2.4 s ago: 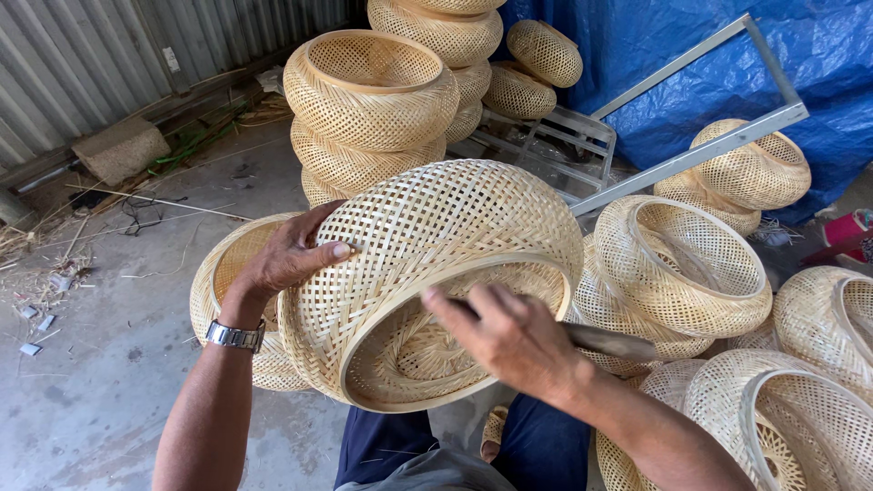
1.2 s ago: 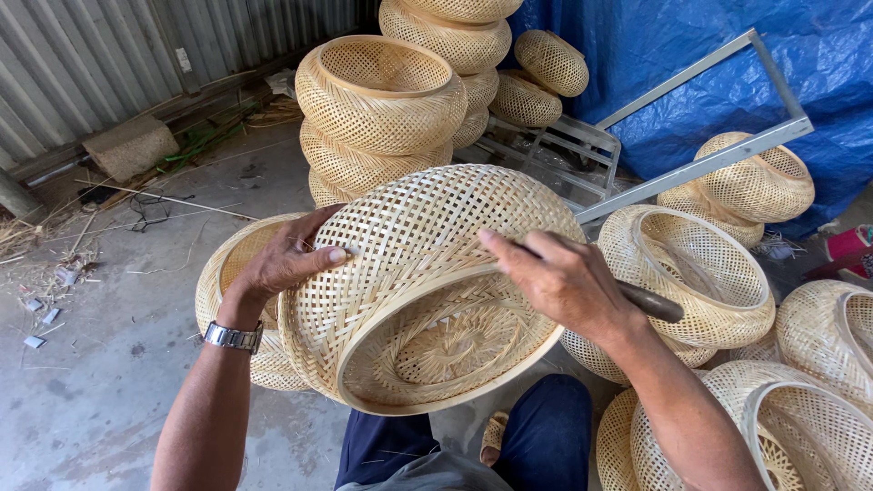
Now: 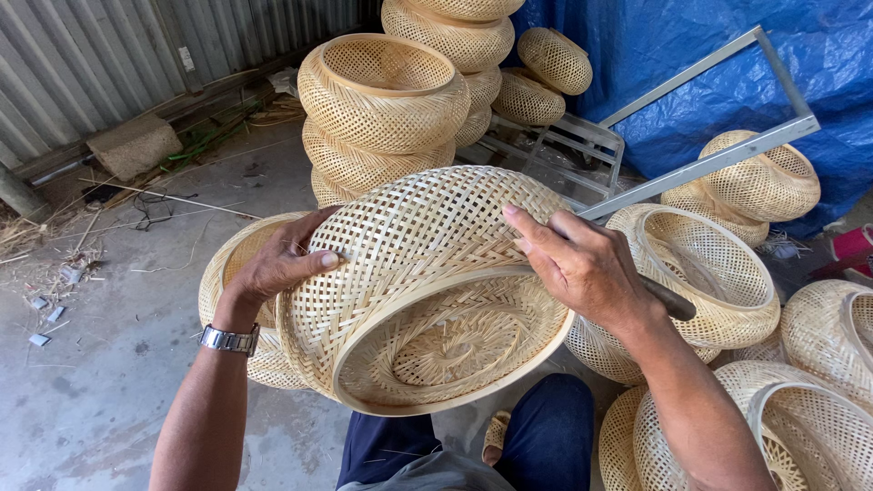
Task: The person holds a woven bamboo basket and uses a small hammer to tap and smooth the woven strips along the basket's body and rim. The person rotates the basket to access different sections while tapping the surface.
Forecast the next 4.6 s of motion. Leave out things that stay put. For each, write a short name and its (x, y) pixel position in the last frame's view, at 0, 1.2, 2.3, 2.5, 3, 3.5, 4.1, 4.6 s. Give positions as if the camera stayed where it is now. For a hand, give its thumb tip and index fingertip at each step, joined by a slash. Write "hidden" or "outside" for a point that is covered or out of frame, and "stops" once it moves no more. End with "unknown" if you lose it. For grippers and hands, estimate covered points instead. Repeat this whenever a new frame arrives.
wooden-handled knife tool: (652, 291) (636, 291) (610, 286) (603, 289) (611, 291) (600, 265) (616, 255) (613, 242)
right hand: (521, 248)/(508, 212) (495, 262)/(480, 231) (468, 281)/(440, 247) (463, 275)/(435, 246) (465, 276)/(436, 238) (452, 278)/(417, 233) (472, 216)/(441, 187) (452, 252)/(425, 197)

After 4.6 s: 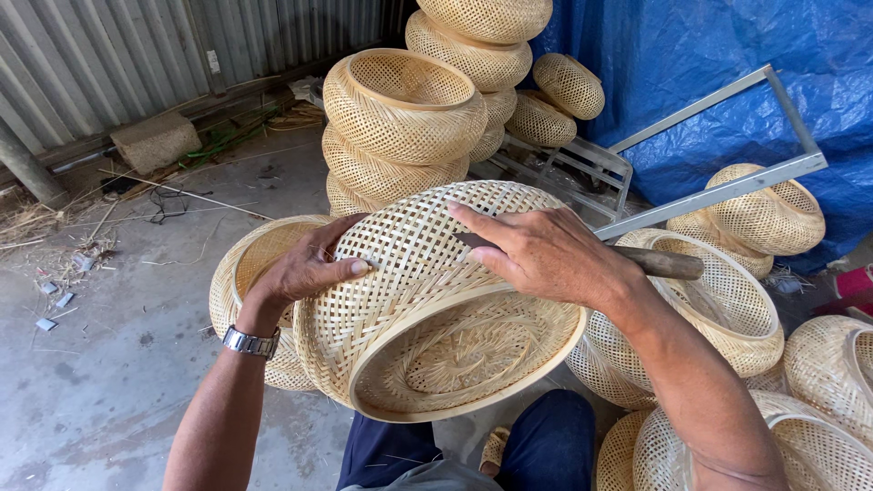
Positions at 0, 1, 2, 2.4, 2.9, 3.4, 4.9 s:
wooden-handled knife tool: (637, 259) (635, 268) (668, 244) (672, 247) (664, 253) (657, 252) (699, 255)
left hand: (364, 269)/(369, 219) (355, 270)/(360, 220) (362, 284)/(365, 225) (362, 286)/(365, 226) (361, 284)/(364, 224) (348, 290)/(358, 228) (341, 304)/(352, 238)
right hand: (476, 260)/(454, 204) (485, 206)/(470, 166) (489, 252)/(463, 212) (491, 246)/(473, 208) (482, 242)/(465, 218) (506, 173)/(498, 139) (511, 251)/(483, 216)

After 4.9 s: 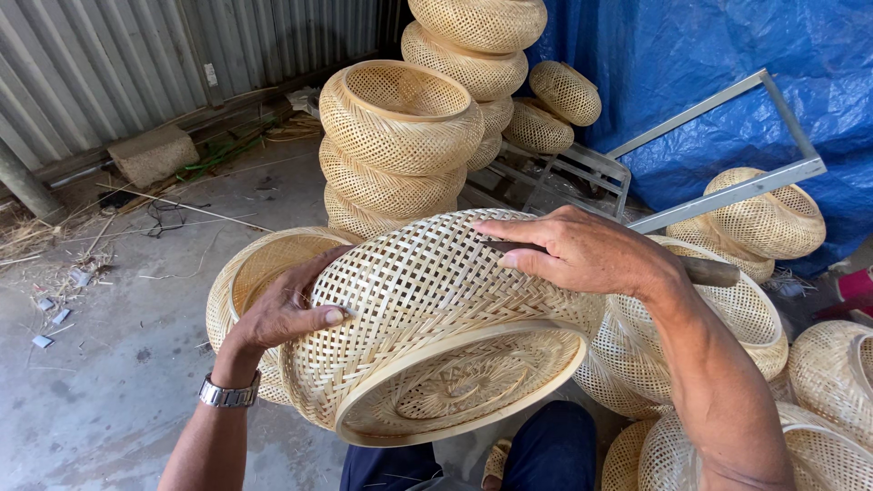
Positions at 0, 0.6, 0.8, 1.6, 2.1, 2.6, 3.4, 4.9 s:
wooden-handled knife tool: (693, 269) (672, 282) (660, 289) (709, 274) (686, 269) (679, 280) (702, 297) (735, 278)
left hand: (338, 319)/(349, 252) (338, 321)/(348, 252) (338, 321)/(350, 254) (340, 337)/(350, 261) (345, 337)/(353, 260) (351, 333)/(352, 258) (342, 344)/(355, 264) (347, 331)/(354, 258)
right hand: (506, 265)/(478, 230) (503, 267)/(480, 239) (505, 271)/(481, 239) (511, 266)/(485, 222) (486, 287)/(454, 240) (487, 285)/(456, 257) (522, 286)/(487, 246) (561, 267)/(519, 243)

